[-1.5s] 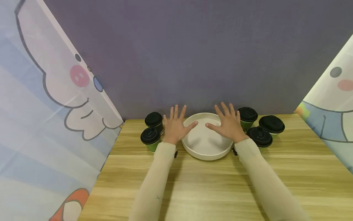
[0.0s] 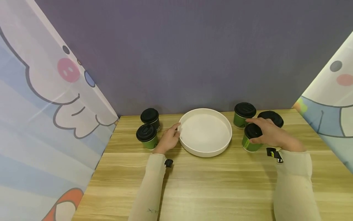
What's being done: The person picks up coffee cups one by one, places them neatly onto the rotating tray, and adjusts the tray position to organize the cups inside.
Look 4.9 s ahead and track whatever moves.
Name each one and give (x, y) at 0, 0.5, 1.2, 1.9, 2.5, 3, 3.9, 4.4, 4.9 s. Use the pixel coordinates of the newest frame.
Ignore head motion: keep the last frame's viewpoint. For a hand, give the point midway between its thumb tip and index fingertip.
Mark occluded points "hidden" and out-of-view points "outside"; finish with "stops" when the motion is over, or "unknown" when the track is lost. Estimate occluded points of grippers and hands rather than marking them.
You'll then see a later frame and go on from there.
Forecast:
green coffee cup with black lid: (253, 138) (248, 138) (246, 138) (244, 125) (237, 116) (229, 121) (213, 127) (207, 132) (204, 135)
left hand: (179, 128) (180, 127) (180, 127) (180, 127) (180, 127) (180, 128) (184, 134) stops
right hand: (250, 132) (244, 130) (243, 133) (245, 118) (242, 111) (231, 115) (215, 123) (208, 127) (202, 132)

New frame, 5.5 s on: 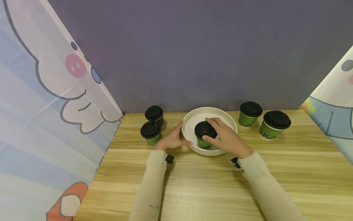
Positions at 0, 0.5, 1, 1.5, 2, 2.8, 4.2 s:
green coffee cup with black lid: (205, 134) (205, 134) (203, 134) (202, 133) (200, 132) (197, 131) (196, 129)
right hand: (205, 129) (210, 125) (228, 118) (248, 111) (272, 108) (276, 111) (280, 109)

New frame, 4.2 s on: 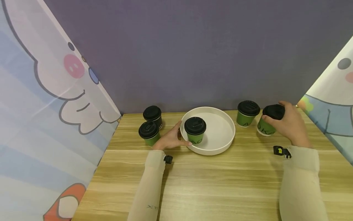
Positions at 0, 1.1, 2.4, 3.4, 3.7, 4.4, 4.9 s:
green coffee cup with black lid: (270, 120) (256, 118) (227, 124) (215, 132) (213, 134) stops
right hand: (277, 108) (259, 107) (226, 116) (213, 127) (210, 129) (209, 131) (209, 132)

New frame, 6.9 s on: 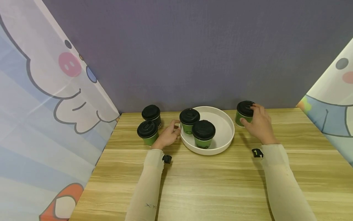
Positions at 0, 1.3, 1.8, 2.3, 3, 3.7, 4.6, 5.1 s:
green coffee cup with black lid: (189, 120) (190, 120) (190, 120) (190, 120) (190, 120) (190, 118) (190, 115) (192, 112)
green coffee cup with black lid: (204, 134) (203, 134) (203, 134) (203, 134) (203, 134) (201, 133) (196, 132) (194, 131)
green coffee cup with black lid: (245, 114) (245, 116) (245, 117) (245, 117) (248, 113) (241, 112) (224, 125) (219, 131)
right hand: (250, 113) (251, 110) (249, 113) (249, 113) (253, 108) (245, 109) (224, 121) (218, 128)

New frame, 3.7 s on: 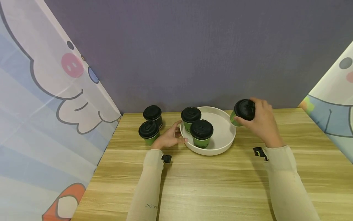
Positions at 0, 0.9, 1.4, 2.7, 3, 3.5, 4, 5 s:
green coffee cup with black lid: (191, 118) (192, 115) (193, 113) (194, 111) (194, 111) (195, 111) (196, 110) (201, 110)
green coffee cup with black lid: (202, 133) (198, 132) (196, 131) (193, 130) (193, 130) (193, 129) (192, 127) (190, 122)
green coffee cup with black lid: (243, 112) (225, 125) (220, 131) (214, 135) (214, 135) (213, 135) (212, 136) (204, 136)
right hand: (247, 109) (225, 121) (219, 128) (213, 135) (212, 135) (211, 133) (226, 116) (237, 122)

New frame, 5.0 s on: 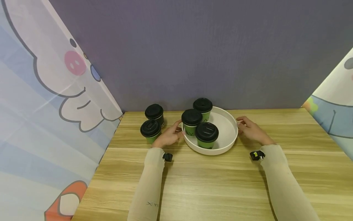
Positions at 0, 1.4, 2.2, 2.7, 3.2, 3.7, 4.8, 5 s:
green coffee cup with black lid: (203, 109) (207, 109) (210, 109) (213, 110) (213, 110) (214, 110) (218, 111) (219, 112)
green coffee cup with black lid: (191, 122) (192, 116) (193, 113) (194, 111) (194, 111) (195, 110) (198, 108) (199, 108)
green coffee cup with black lid: (206, 135) (201, 134) (196, 132) (194, 131) (194, 130) (193, 130) (192, 125) (192, 124)
green coffee cup with black lid: (151, 131) (151, 131) (154, 133) (154, 133) (160, 132) (166, 130) (174, 132) (177, 132)
left hand: (184, 126) (163, 115) (155, 125) (153, 127) (160, 125) (167, 125) (177, 127) (179, 128)
right hand: (239, 122) (237, 128) (237, 129) (237, 128) (238, 124) (239, 124) (237, 129) (237, 129)

